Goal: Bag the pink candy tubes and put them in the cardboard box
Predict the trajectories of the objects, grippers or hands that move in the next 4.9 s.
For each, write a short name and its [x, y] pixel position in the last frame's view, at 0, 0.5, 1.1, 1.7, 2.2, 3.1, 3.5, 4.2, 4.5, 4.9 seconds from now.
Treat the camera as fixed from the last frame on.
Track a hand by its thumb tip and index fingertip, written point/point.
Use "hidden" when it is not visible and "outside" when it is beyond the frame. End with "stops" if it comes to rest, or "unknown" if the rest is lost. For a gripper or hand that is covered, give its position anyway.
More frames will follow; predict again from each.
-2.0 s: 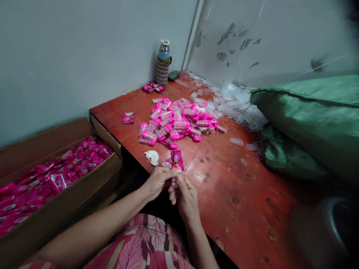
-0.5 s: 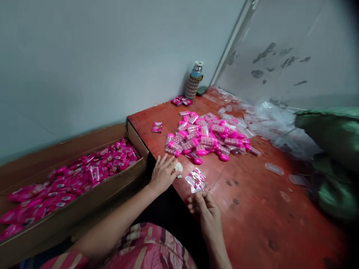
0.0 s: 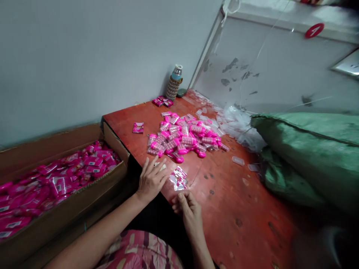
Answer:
pink printed wrapper bag: hidden [180, 175] [181, 172] [166, 168] [164, 165] [168, 167] [171, 168] [175, 173] [178, 174] [184, 174]
clear candy tube with pink cap: hidden hidden hidden hidden [188, 175] [207, 184] [216, 190] [187, 192] stops
left hand: [168, 177]/[172, 169] [177, 179]/[180, 175] [181, 173]/[182, 179] [170, 171]/[168, 174] [166, 167]/[166, 169] [168, 168]/[168, 169] [171, 168]/[170, 170] [178, 172]/[178, 178] [178, 172]/[179, 178] [185, 177]/[182, 184]
right hand: [180, 194]/[177, 199] [187, 190]/[185, 189] [188, 175]/[193, 168] [193, 139]/[197, 138] [203, 166]/[197, 162] [205, 185]/[207, 178] [214, 190]/[215, 187] [187, 190]/[183, 188] [189, 189]/[185, 190] [184, 190]/[180, 193]

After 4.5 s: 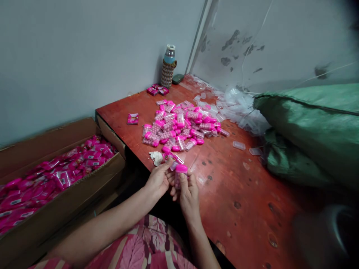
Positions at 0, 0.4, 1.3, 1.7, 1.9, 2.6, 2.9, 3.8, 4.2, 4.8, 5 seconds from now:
pink printed wrapper bag: [172, 161] [177, 160] [174, 162] [174, 168] [172, 168] hidden hidden hidden hidden hidden hidden
clear candy tube with pink cap: [181, 176] [178, 175] [177, 172] [176, 173] [174, 171] hidden hidden hidden hidden hidden hidden
pink printed wrapper bag: hidden hidden hidden hidden hidden hidden [177, 162] [173, 168] [161, 165] [168, 155] [171, 156]
clear candy tube with pink cap: hidden hidden hidden hidden hidden hidden hidden hidden [179, 142] [177, 171] [177, 171]
left hand: [172, 159]/[173, 165] [178, 163]/[175, 171] [180, 168]/[176, 172] [178, 178]/[177, 183] [176, 175]/[177, 181] [155, 165]/[157, 155] [173, 167]/[177, 162] [173, 170]/[173, 174] [163, 161]/[163, 164] [165, 155]/[166, 155] [171, 157]/[171, 160]
right hand: [183, 175]/[179, 176] [177, 176]/[175, 179] [179, 181]/[180, 176] [178, 182]/[180, 178] [177, 181]/[180, 178] [189, 178]/[188, 177] [194, 179]/[192, 179] [182, 165]/[183, 161] [178, 142]/[183, 143] [176, 176]/[176, 174] [176, 175]/[176, 174]

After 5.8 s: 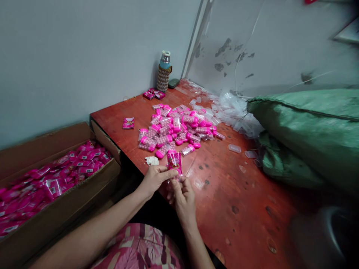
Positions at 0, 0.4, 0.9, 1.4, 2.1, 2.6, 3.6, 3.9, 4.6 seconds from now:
pink printed wrapper bag: [174, 161] [168, 163] [113, 152] hidden hidden hidden hidden hidden hidden
clear candy tube with pink cap: [176, 176] [169, 175] [115, 151] hidden hidden hidden hidden hidden hidden
pink printed wrapper bag: hidden hidden hidden [173, 165] [175, 166] [168, 165] [159, 158] [163, 159] [171, 159]
clear candy tube with pink cap: [188, 149] [188, 149] [188, 149] [188, 149] [188, 149] [188, 149] [187, 154] [172, 175] [175, 176]
left hand: [176, 172]/[174, 178] [171, 170]/[170, 178] [123, 159]/[135, 154] [169, 170]/[174, 166] [169, 168]/[167, 156] [167, 165]/[167, 169] [156, 158]/[156, 159] [159, 157]/[160, 158] [173, 166]/[173, 168]
right hand: [175, 180]/[174, 182] [173, 184]/[174, 177] [183, 179]/[183, 180] [186, 178]/[184, 180] [180, 166]/[185, 160] [178, 169]/[185, 159] [184, 154]/[184, 157] [172, 181]/[172, 181] [172, 180]/[173, 180]

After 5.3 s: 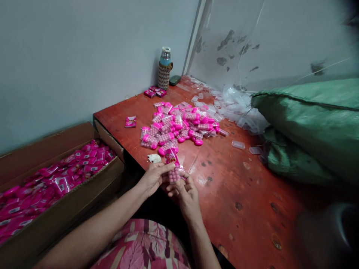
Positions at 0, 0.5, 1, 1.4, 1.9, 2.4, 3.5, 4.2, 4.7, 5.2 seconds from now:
pink printed wrapper bag: [172, 159] [118, 145] hidden hidden hidden hidden hidden hidden hidden hidden
clear candy tube with pink cap: [174, 171] [122, 147] hidden hidden hidden hidden hidden hidden hidden hidden
pink printed wrapper bag: hidden hidden [178, 171] [182, 169] [174, 172] [171, 170] [151, 168] [154, 159] [162, 158] [165, 160]
left hand: [174, 166]/[174, 171] [118, 153]/[132, 154] [177, 173]/[181, 167] [179, 173]/[182, 163] [172, 169]/[174, 174] [171, 168]/[169, 173] [152, 162]/[152, 166] [153, 157]/[154, 159] [165, 167]/[165, 163] [169, 170]/[170, 171]
right hand: [177, 180]/[177, 174] [183, 173]/[182, 175] [193, 176]/[192, 179] [187, 168]/[190, 163] [185, 167]/[189, 164] [178, 166]/[178, 162] [178, 149]/[175, 146] [160, 182]/[161, 186] [162, 180]/[161, 182] [164, 179]/[163, 180]

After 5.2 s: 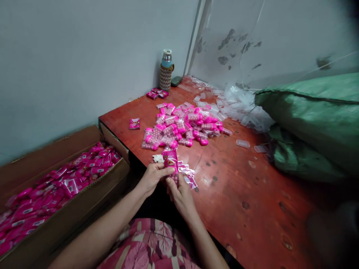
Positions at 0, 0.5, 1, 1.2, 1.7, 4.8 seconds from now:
left hand: [174, 170]/[175, 171] [172, 167]/[173, 172] [175, 172]/[175, 176] [177, 173]/[177, 175] [174, 172]/[177, 179] unknown

